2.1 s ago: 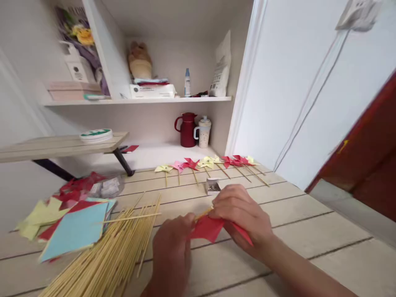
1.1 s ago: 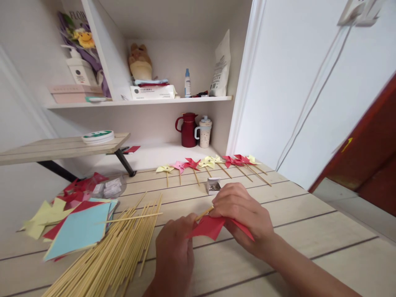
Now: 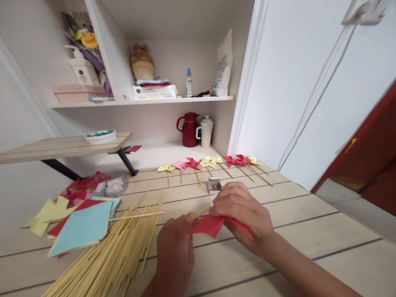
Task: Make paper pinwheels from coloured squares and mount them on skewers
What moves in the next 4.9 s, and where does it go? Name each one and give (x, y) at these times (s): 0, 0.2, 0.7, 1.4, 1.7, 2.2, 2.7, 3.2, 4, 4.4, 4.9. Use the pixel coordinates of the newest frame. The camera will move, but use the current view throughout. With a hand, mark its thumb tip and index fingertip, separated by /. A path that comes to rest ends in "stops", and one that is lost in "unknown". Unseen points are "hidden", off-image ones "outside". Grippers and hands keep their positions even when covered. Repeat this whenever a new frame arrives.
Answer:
red paper pinwheel on a skewer: (212, 225) (212, 227) (212, 226) (213, 226) (214, 224) (213, 223) (213, 225) (215, 232) (212, 208) (205, 195) (195, 192)
left hand: (189, 226)/(196, 218) (189, 224)/(196, 218) (192, 225)/(198, 219) (192, 227)/(197, 218) (192, 226)/(197, 217) (191, 224)/(194, 212) (189, 228)/(194, 215) (191, 230)/(195, 214) (192, 218)/(200, 211) (195, 213)/(200, 228) (194, 210)/(197, 228)
right hand: (221, 216)/(211, 216) (221, 217)/(210, 217) (221, 216)/(210, 217) (222, 215)/(211, 218) (220, 216)/(212, 217) (219, 214)/(212, 217) (221, 215)/(224, 219) (225, 219)/(213, 218) (222, 201)/(213, 204) (211, 196)/(208, 190) (223, 180)/(216, 174)

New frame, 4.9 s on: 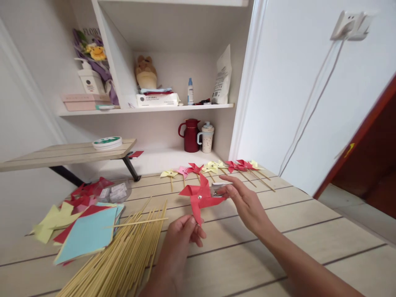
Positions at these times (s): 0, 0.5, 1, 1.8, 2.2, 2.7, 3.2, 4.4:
red paper pinwheel on a skewer: (200, 197) (195, 196) (183, 191) (194, 184) (196, 186) (190, 197) (187, 203) (187, 203)
left hand: (199, 216)/(203, 233) (194, 216)/(197, 232) (186, 210)/(192, 211) (197, 214)/(190, 206) (167, 202)/(163, 191) (171, 204)/(168, 197) (173, 206)/(175, 202) (166, 206)/(170, 196)
right hand: (227, 185)/(220, 179) (225, 187)/(219, 183) (216, 195)/(214, 204) (197, 221)/(204, 231) (210, 219)/(219, 224) (210, 230)/(217, 234) (210, 236)/(217, 242) (211, 236)/(218, 242)

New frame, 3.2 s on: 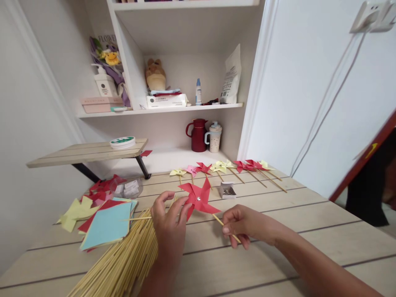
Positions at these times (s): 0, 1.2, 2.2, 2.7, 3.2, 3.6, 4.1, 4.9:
red paper pinwheel on a skewer: (199, 200) (199, 199) (198, 203) (197, 203) (196, 203) (195, 202) (196, 198) (221, 162)
left hand: (186, 202)/(188, 198) (180, 201)/(183, 192) (190, 200)/(195, 205) (191, 202)/(193, 208) (189, 201)/(191, 209) (188, 202)/(189, 208) (175, 195)/(186, 208) (203, 214)/(208, 212)
right hand: (222, 232)/(229, 238) (223, 232)/(230, 238) (224, 234)/(229, 241) (224, 236)/(228, 242) (223, 236)/(229, 241) (219, 236)/(227, 240) (218, 232)/(226, 237) (230, 190)/(234, 198)

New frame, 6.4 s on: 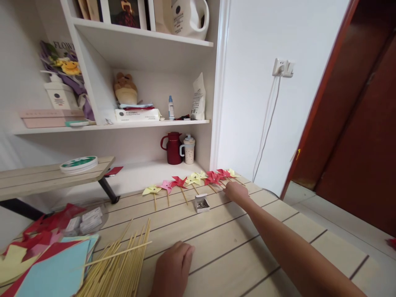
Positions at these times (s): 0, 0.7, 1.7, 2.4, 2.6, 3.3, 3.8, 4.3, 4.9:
red paper pinwheel on a skewer: (216, 176) (213, 179) (213, 179) (213, 179) (213, 179) (216, 179) (226, 181) (228, 181) (225, 177)
left hand: (189, 248)/(192, 263) (190, 248)/(192, 263) (191, 249)/(194, 264) (190, 251)/(194, 262) (191, 250)/(195, 262) (192, 252)/(198, 259) (191, 253)/(198, 256) (191, 252)/(198, 253) (191, 253)/(197, 252)

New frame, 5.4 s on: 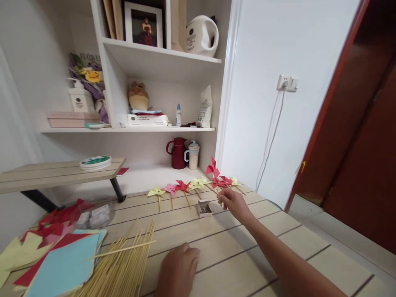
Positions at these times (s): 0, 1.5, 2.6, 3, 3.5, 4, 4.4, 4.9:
red paper pinwheel on a skewer: (213, 172) (166, 192) stops
left hand: (193, 258)/(201, 258) (198, 263)/(200, 267) (194, 260)/(203, 257) (193, 260)/(202, 256) (192, 258)/(201, 255) (192, 256)/(200, 252) (197, 261)/(203, 261) outside
right hand: (219, 195)/(220, 201) (171, 204)/(174, 202) (218, 190)/(221, 192) (218, 196)/(220, 192) (225, 200)/(225, 202) (240, 206)/(243, 202) (244, 198)/(243, 201) (182, 233)/(179, 231)

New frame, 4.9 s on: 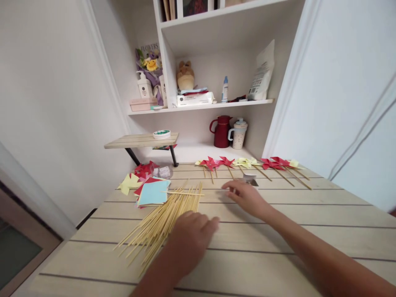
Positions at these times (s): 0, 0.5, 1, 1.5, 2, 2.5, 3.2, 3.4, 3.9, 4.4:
single bamboo skewer: (184, 194) (179, 193) (197, 198) (219, 223) stops
light blue paper square: (153, 192) (153, 192) (153, 192) (158, 192) (157, 187) (159, 189) (190, 179) (232, 185) (244, 192) (250, 186)
left hand: (210, 225)/(216, 221) (135, 232)/(141, 222) (148, 198)/(152, 190) (155, 204)/(158, 193) (153, 196)/(156, 201) (155, 199)/(153, 199) (186, 177)/(185, 178) (223, 180)/(221, 180) (238, 187)/(234, 188) (218, 180)/(237, 197)
right hand: (228, 191)/(224, 190) (188, 193)/(189, 193) (211, 206)/(214, 211) (225, 213)/(220, 212) (227, 208)/(229, 217) (227, 209)/(230, 218) (237, 194)/(228, 188) (258, 180)/(242, 173) (256, 188)/(251, 181) (260, 187)/(260, 187)

